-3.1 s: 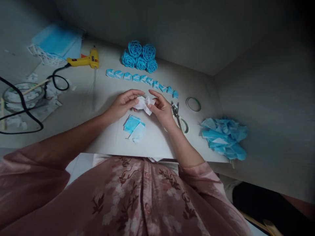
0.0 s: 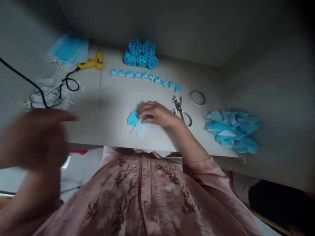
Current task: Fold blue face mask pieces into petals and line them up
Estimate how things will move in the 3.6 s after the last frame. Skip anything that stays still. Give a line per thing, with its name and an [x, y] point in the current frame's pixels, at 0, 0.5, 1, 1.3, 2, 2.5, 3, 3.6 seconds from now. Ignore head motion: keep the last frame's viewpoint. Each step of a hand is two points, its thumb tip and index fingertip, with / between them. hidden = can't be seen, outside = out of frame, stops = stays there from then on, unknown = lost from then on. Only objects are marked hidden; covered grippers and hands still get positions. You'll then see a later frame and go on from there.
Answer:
pale blue mask piece: [141, 128] [142, 120] [140, 125] [143, 125] [139, 122] stops
right hand: [141, 122]/[139, 120] [144, 116]/[145, 116] [140, 122]/[139, 120] [145, 114]/[146, 115] [143, 120]/[146, 119] [148, 100]/[143, 103] [253, 120]/[239, 123] [247, 148]/[251, 155]

